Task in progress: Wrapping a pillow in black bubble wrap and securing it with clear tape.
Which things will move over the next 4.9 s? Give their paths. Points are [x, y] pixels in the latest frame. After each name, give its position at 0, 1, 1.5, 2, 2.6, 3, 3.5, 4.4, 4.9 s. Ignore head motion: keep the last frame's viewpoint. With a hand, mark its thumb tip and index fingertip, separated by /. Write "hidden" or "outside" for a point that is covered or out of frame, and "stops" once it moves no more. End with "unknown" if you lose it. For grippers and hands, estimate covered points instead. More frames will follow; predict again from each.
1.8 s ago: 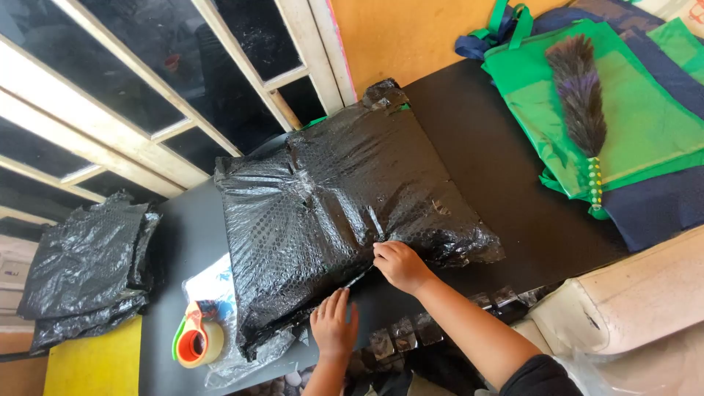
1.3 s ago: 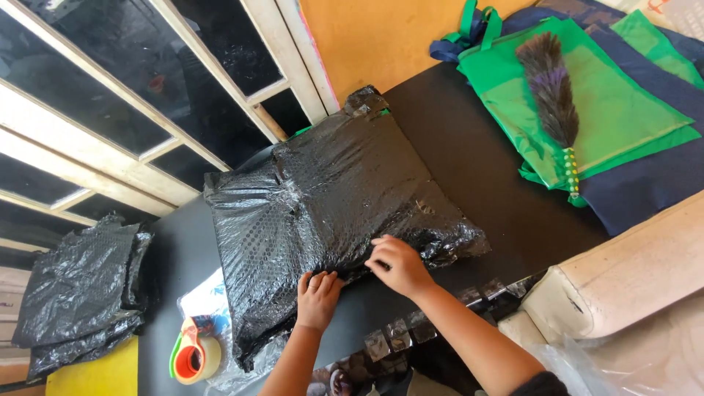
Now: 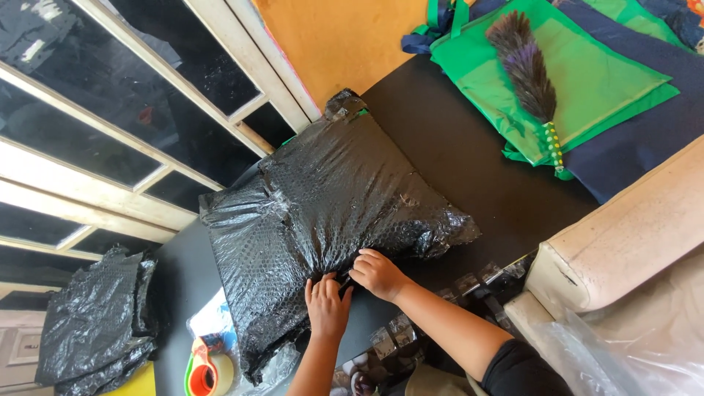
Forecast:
black bubble-wrapped package: [313, 220] [315, 215] [316, 213] [314, 212] [313, 208] [316, 210] [317, 208] [321, 210] [326, 207]
piece of clear tape: hidden [516, 266] [507, 271] [489, 278] [347, 274] [346, 268] stops
left hand: [349, 288]/[338, 284] [342, 268]/[328, 253] [341, 266]/[327, 252] [342, 265]/[328, 251] [342, 268]/[329, 251] [344, 268]/[330, 252] [343, 268]/[330, 252] [340, 273]/[333, 266] [339, 272]/[337, 276]
right hand: [353, 268]/[351, 272] [512, 277]/[514, 271] [502, 274]/[501, 268] [493, 284]/[492, 282] [351, 283]/[352, 279] [351, 272]/[356, 266] [350, 274]/[349, 275] [350, 267]/[354, 265] [348, 265]/[352, 263]

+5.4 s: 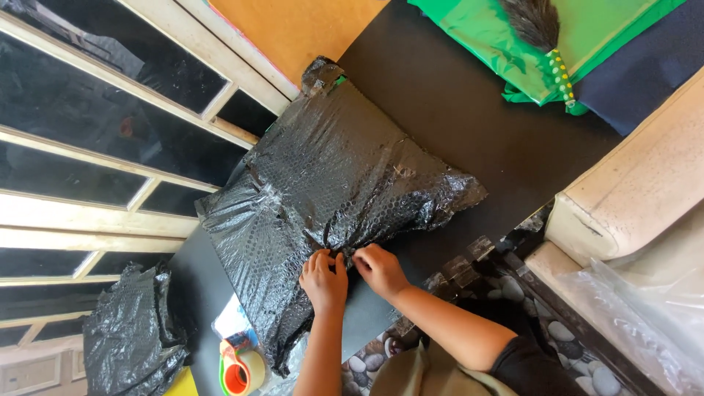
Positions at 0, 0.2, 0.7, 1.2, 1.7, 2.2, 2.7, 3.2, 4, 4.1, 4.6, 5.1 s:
black bubble-wrapped package: [319, 196] [317, 196] [304, 201] [306, 201] [298, 206] [299, 203] [298, 198] [309, 200] [310, 198] [312, 197] [309, 199] [305, 201]
piece of clear tape: hidden hidden hidden hidden hidden hidden hidden hidden [485, 245] [483, 246] [477, 257] [308, 325]
left hand: [338, 255]/[333, 265] [336, 257]/[329, 268] [270, 357]/[259, 354] [291, 345]/[288, 345] [309, 343]/[299, 319] [304, 322]/[305, 314] [283, 314]/[261, 313] [278, 315]/[258, 310] [273, 320]/[254, 316] [274, 320]/[255, 316] [275, 320]/[256, 317] [276, 318]/[258, 310]
right hand: [353, 257]/[355, 258] [351, 256]/[349, 251] [349, 273]/[351, 275] [313, 322]/[303, 309] [317, 336]/[319, 338] [289, 312]/[287, 323] [285, 313]/[287, 306] [394, 263]/[398, 260] [496, 253]/[497, 242] [493, 252]/[494, 244] [485, 265]/[485, 267] [318, 337]/[321, 332]

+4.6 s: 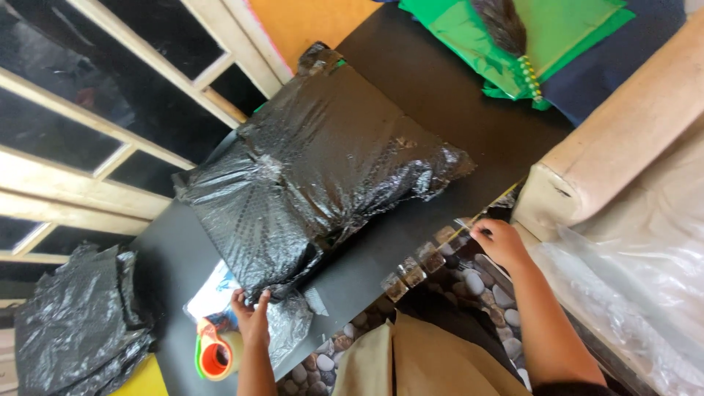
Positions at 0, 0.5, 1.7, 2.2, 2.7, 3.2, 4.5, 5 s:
black bubble-wrapped package: [306, 173] [304, 172] [294, 182] [296, 185] [297, 180] [299, 180] [303, 167] [302, 169]
piece of clear tape: [465, 225] [314, 283] [285, 279] [293, 282] [291, 281] [293, 278] hidden hidden
left hand: [265, 293]/[244, 290] [267, 289]/[246, 284] [277, 289]/[236, 274] [274, 277]/[245, 268] [274, 277]/[245, 266] [277, 288]/[243, 267] [406, 234]/[402, 200] [402, 212]/[405, 210]
right hand: [473, 231]/[472, 235] [324, 294]/[326, 290] [281, 282]/[292, 277] [293, 287]/[308, 276] [288, 290]/[306, 273] [293, 286]/[304, 270] [429, 190]/[447, 187] [415, 200]/[409, 193]

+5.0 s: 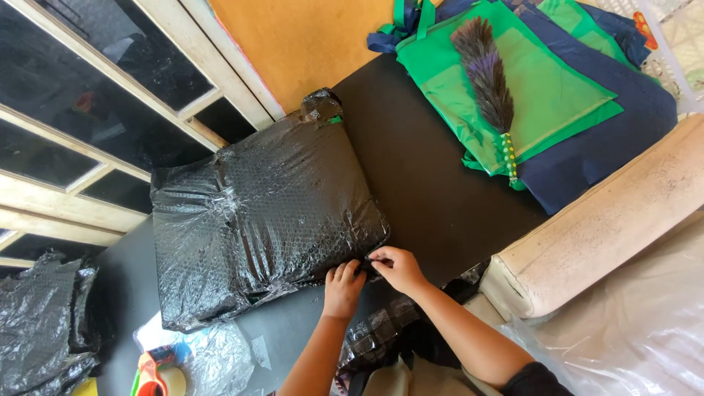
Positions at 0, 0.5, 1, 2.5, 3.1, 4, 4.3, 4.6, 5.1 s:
piece of clear tape: hidden hidden hidden [403, 308] [379, 269] [370, 246] [371, 248] [366, 251] hidden
left hand: [360, 274]/[363, 273] [365, 266]/[363, 271] [367, 264]/[362, 258] [361, 251]/[347, 235] [361, 250]/[347, 235] [368, 252]/[350, 237] [366, 243]/[347, 238] [362, 241]/[345, 239] [310, 285]/[309, 277]
right hand: [374, 264]/[370, 255] [378, 271]/[372, 262] [374, 250]/[376, 252] [407, 312]/[410, 314] [380, 270]/[386, 268] [368, 248]/[376, 249] [376, 251]/[399, 251] [367, 255]/[396, 244] [395, 208]/[399, 207]

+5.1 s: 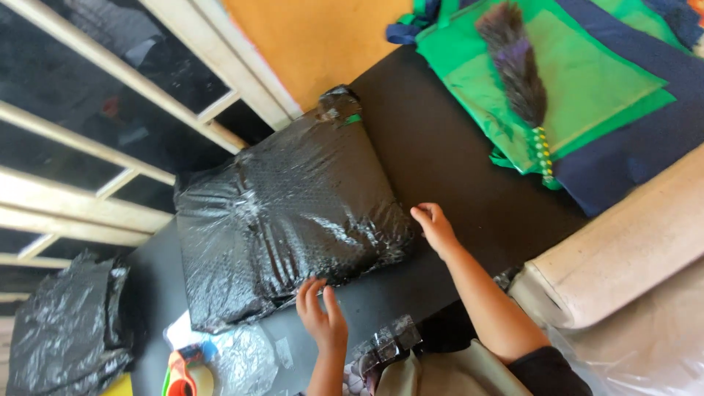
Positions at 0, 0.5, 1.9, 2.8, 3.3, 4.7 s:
black bubble-wrapped package: [288, 215] [280, 233] hidden [283, 257] [296, 249] [309, 228]
left hand: [327, 291]/[326, 282] [294, 333]/[287, 330] unknown
right hand: [414, 210]/[417, 209] [385, 239]/[394, 232] [321, 298]/[324, 283] [325, 340]/[333, 333] [403, 305]/[395, 298] [336, 231]/[333, 214]

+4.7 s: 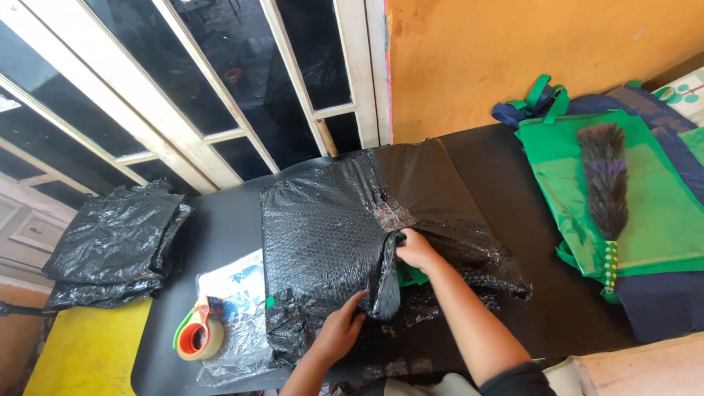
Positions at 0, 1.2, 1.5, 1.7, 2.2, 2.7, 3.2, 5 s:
black bubble-wrapped package: [376, 236] [376, 251] [370, 254] [370, 254] [371, 248] [374, 247] [375, 247] [389, 245]
left hand: [362, 315]/[366, 291] [362, 329]/[369, 316] [349, 330]/[354, 326] [344, 332]/[351, 319] [365, 322]/[374, 318] [363, 323]/[372, 318] [365, 322]/[372, 316] [398, 334]/[401, 296]
right hand: [396, 250]/[397, 235] [407, 325]/[408, 313] [411, 327]/[418, 309] [400, 325]/[398, 316] [392, 314]/[393, 313] [399, 307]/[405, 323] [386, 292]/[402, 286] unknown

